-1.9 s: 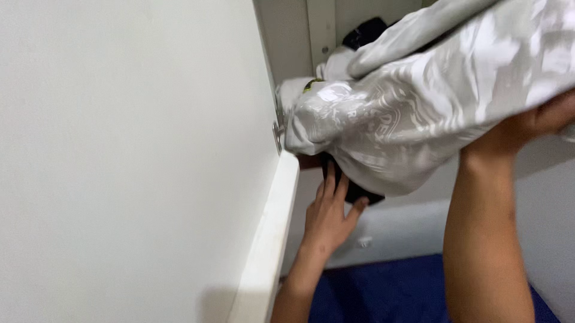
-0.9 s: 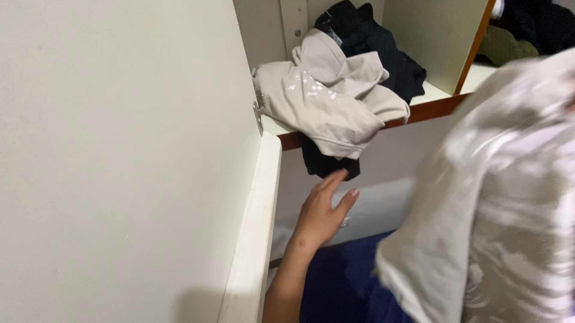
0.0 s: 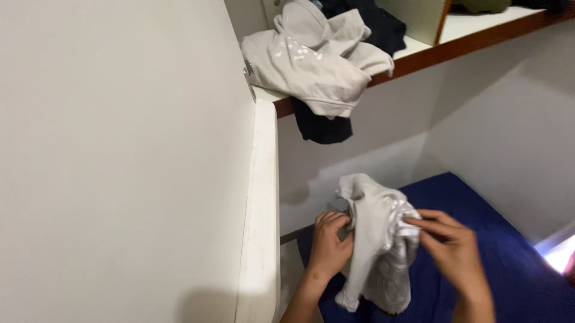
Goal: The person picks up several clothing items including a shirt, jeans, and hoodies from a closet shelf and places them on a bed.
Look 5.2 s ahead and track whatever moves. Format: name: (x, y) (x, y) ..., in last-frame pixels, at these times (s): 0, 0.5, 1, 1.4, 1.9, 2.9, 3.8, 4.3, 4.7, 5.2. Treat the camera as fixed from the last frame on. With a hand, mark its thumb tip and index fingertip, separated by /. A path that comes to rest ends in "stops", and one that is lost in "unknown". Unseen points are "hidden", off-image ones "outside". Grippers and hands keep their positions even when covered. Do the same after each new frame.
light grey printed shirt: (379, 240) (372, 308) outside outside outside outside outside outside outside outside
left hand: (360, 230)/(352, 225) outside/(363, 314) outside outside outside outside outside outside outside outside
right hand: (420, 231)/(411, 218) outside/(384, 314) outside outside outside unknown

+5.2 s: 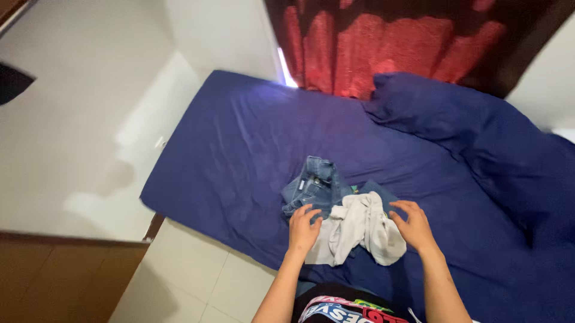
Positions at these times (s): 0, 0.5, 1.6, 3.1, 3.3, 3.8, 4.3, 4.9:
left hand: (321, 221)/(318, 213) (302, 225)/(293, 210) (189, 260)/(170, 246) (77, 212)/(52, 205) (59, 194)/(33, 187) outside outside outside
right hand: (392, 214)/(392, 204) (360, 208)/(360, 194) (233, 224)/(232, 204) (92, 181)/(81, 163) (72, 173)/(59, 153) outside outside outside

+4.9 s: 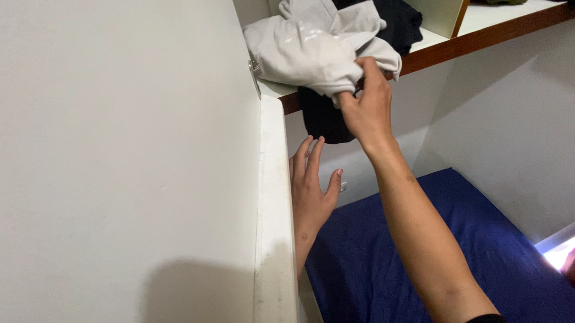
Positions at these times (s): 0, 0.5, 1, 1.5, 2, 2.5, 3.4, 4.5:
light beige printed shirt: (319, 47) (330, 43) (337, 54) (378, 62) (524, 154) (437, 159) (396, 250) outside
left hand: (338, 172)/(321, 140) (347, 163)/(332, 131) (361, 130)/(352, 100) (362, 100)/(339, 76) (339, 74)/(314, 54) (324, 117)/(312, 86) (346, 222)/(345, 215) (330, 281)/(319, 263)
right hand: (340, 86)/(351, 66) (379, 56)/(382, 27) (386, 69)/(386, 54) (455, 59)/(453, 19) (546, 100)/(532, 72) (506, 136)/(497, 110) (457, 200)/(452, 181) outside/(454, 315)

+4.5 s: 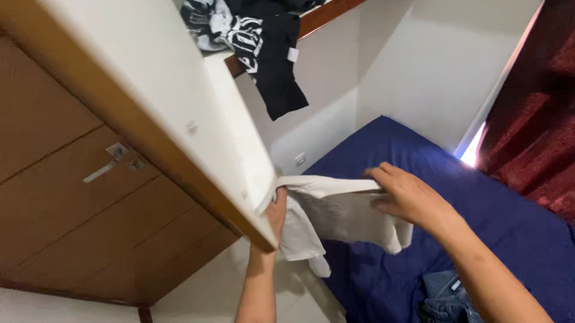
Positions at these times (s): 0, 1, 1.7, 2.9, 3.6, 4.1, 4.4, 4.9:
light beige printed shirt: (340, 214) (402, 297) outside outside outside outside stops
left hand: (281, 181)/(269, 170) (328, 238)/(331, 230) (496, 307)/(506, 300) outside outside outside outside outside
right hand: (377, 206)/(369, 174) (496, 276)/(503, 267) outside outside outside outside outside outside

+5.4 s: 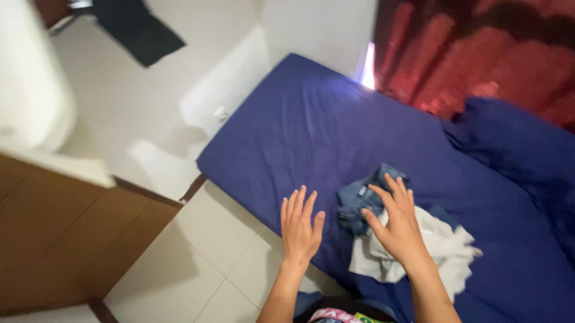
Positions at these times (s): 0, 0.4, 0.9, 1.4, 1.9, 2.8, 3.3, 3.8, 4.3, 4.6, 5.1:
black T-shirt with white graphic: (137, 29) (137, 29) (137, 29) (137, 29) (137, 29) (137, 29) (97, 8) (81, 10) (79, 14) (83, 18) (92, 20)
left hand: (322, 211)/(313, 192) (265, 220)/(256, 204) (203, 238)/(194, 221) (202, 209)/(189, 194) (189, 150)/(175, 138) (137, 72)/(117, 51) (131, 72)/(113, 51) (131, 53)/(91, 27) (132, 49)/(89, 26) (120, 44)/(98, 30) (118, 57)/(108, 36)
right hand: (363, 213)/(370, 187) (304, 212)/(307, 186) (238, 208)/(238, 184) (226, 178)/(224, 157) (217, 118)/(216, 103) (120, 23)/outside outside (100, 10)/(102, 1) (103, 27)/(105, 19) (103, 35)/(105, 28) outside

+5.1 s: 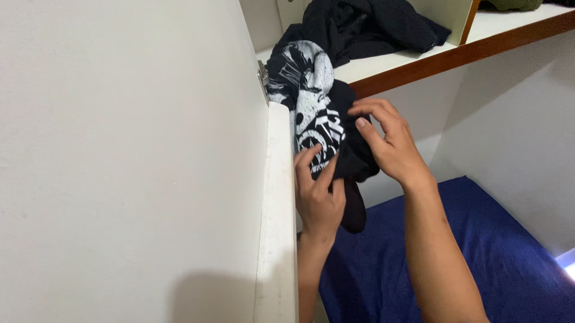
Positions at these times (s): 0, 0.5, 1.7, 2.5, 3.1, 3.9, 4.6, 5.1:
black T-shirt with white graphic: (322, 121) (332, 137) (334, 163) (369, 243) outside outside outside hidden
left hand: (334, 175)/(339, 155) (347, 194)/(352, 175) (327, 247)/(334, 219) (313, 262)/(323, 230) (346, 288)/(353, 262) outside outside outside
right hand: (358, 122)/(352, 116) (355, 82)/(343, 67) (345, 87)/(334, 89) (389, 170)/(396, 165) (463, 280)/(457, 271) outside outside unknown

